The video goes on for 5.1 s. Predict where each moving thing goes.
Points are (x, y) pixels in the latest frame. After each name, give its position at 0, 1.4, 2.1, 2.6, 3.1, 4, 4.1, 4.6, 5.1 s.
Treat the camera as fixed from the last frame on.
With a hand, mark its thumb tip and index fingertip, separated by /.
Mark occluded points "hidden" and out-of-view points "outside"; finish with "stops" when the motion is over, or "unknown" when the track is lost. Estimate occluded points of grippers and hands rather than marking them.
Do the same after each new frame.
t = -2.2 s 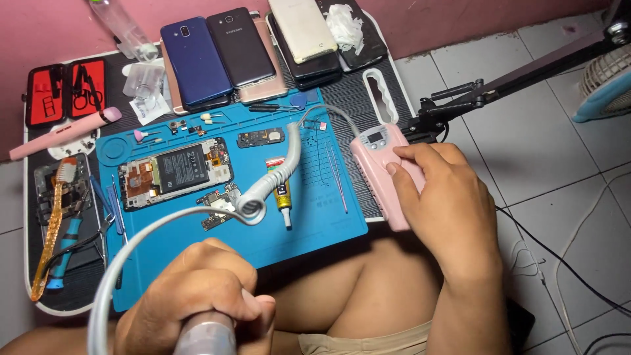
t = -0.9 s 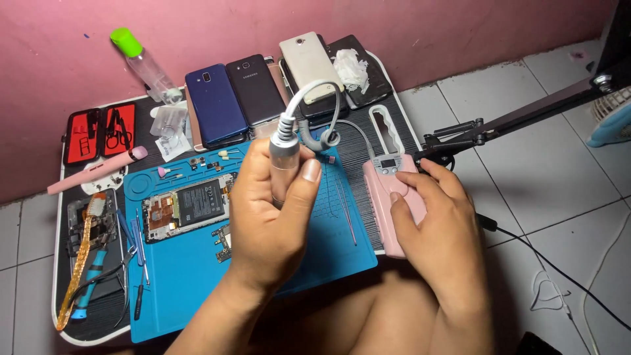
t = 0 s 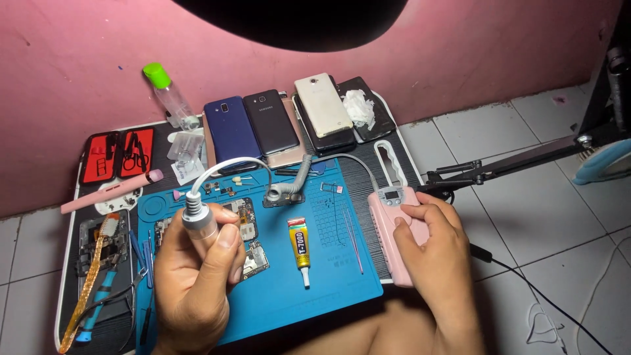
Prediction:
silver rotary drill handpiece: (205, 237) (197, 246) (195, 243) (201, 248) (329, 271) (410, 222) (422, 219) (532, 268) (493, 288)
left hand: (232, 231)/(237, 225) (223, 240)/(228, 232) (222, 238)/(226, 231) (229, 243)/(231, 237) (316, 277)/(310, 259) (311, 200)/(328, 191) (323, 190)/(327, 195) (374, 188)/(376, 172) (393, 240)/(398, 217)
right hand: (405, 224)/(406, 212) (403, 223)/(412, 216) (404, 224)/(410, 215) (405, 221)/(415, 207) (306, 278)/(308, 202) (429, 234)/(410, 210) (441, 233)/(422, 206) (563, 297)/(528, 251) (508, 297)/(475, 267)

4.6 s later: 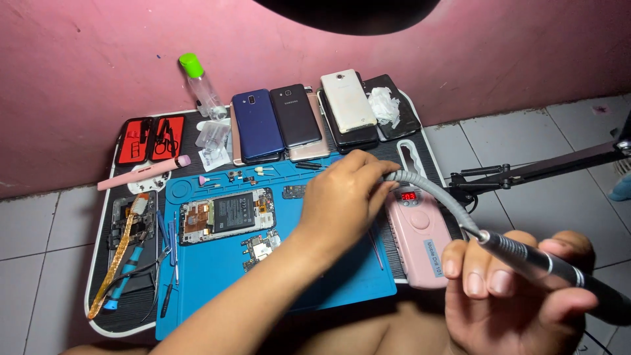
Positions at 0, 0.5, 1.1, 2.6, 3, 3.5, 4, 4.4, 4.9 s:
silver rotary drill handpiece: (552, 271) (509, 289) (515, 291) hidden outside outside (551, 310) (356, 272) (345, 283)
pink drill control unit: (420, 235) (420, 235) (420, 235) (462, 219) (429, 214) (420, 201) (409, 205) stops
left hand: (392, 184)/(394, 168) (407, 238)/(415, 215) (396, 213)/(408, 204) (447, 269)/(412, 200) (462, 241)/(395, 167) (449, 212)/(394, 175) (390, 210)/(336, 195) (228, 269)/(225, 264) (259, 279)/(250, 253)
right hand: (583, 303)/(549, 255) (524, 298)/(491, 267) (536, 311)/(515, 267) (595, 333)/(584, 349) outside outside (606, 347)/(562, 292) (347, 260)/(339, 256) (329, 272)/(333, 260)

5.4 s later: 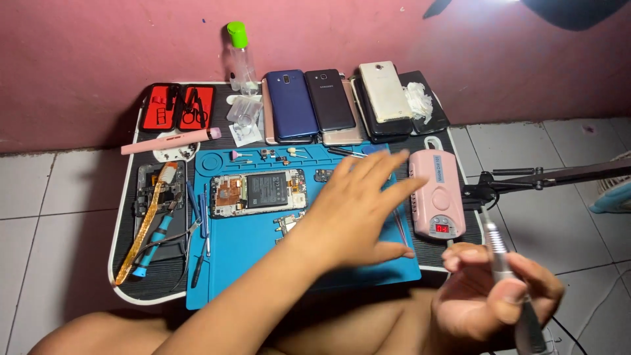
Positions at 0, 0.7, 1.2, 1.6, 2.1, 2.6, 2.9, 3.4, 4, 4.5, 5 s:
silver rotary drill handpiece: (508, 286) (465, 275) (374, 277) (350, 285) (381, 274) (363, 253) (360, 256) (371, 257) (374, 252) (367, 256) (371, 266)
yellow and silver glue tube: (346, 221) (346, 221) (337, 224) (330, 226) (330, 226) (341, 207) stops
left hand: (403, 256)/(419, 179) (351, 240)/(350, 177) (288, 255)/(281, 222) (286, 251)/(280, 223) (286, 248)/(281, 223) (286, 252)/(279, 219) (287, 255)/(277, 222) (270, 263)/(278, 212) (292, 268)/(276, 200) (288, 255)/(284, 219) (288, 250)/(289, 222)
right hand: (508, 280)/(510, 262) (437, 265)/(445, 234) (348, 257)/(351, 238) (328, 279)/(327, 250) (355, 261)/(355, 235) (336, 246)/(333, 225) (330, 251)/(327, 233) (333, 248)/(336, 239) (337, 242)/(339, 237) (331, 249)/(335, 241) (334, 262)/(341, 255)

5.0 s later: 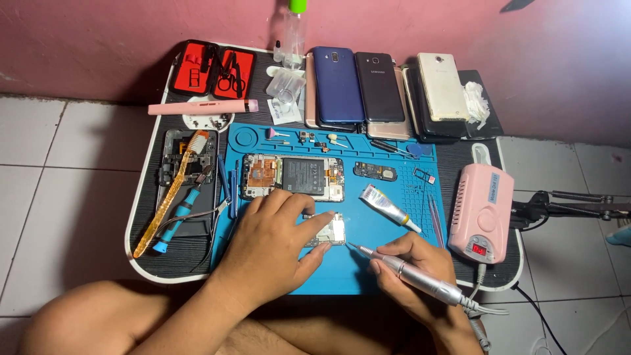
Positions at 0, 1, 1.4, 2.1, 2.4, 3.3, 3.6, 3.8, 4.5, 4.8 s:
phone motherboard with silver shields: (328, 230) (329, 229) (328, 228) (329, 229) (330, 230) (342, 227) stops
left hand: (327, 245)/(331, 215) (327, 243)/(332, 215) (327, 245)/(333, 214) (327, 245)/(332, 214) (328, 246)/(332, 214) (340, 244)/(345, 212) stops

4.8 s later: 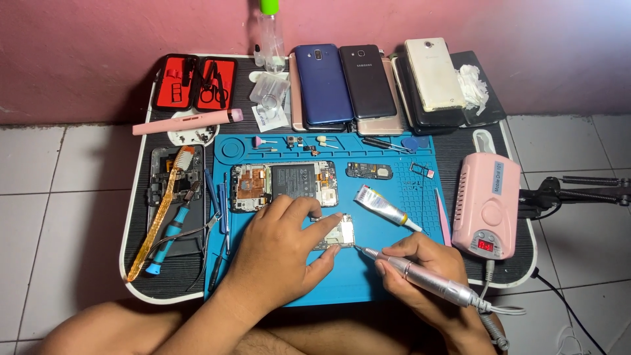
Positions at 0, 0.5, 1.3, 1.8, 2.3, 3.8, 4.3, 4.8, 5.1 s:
left hand: (335, 248)/(340, 216) (335, 249)/(340, 216) (336, 248)/(339, 216) (335, 249)/(340, 216) (332, 248)/(341, 216) (320, 251)/(347, 227) (320, 251)/(348, 228) (316, 253)/(346, 230) (333, 252)/(346, 231)

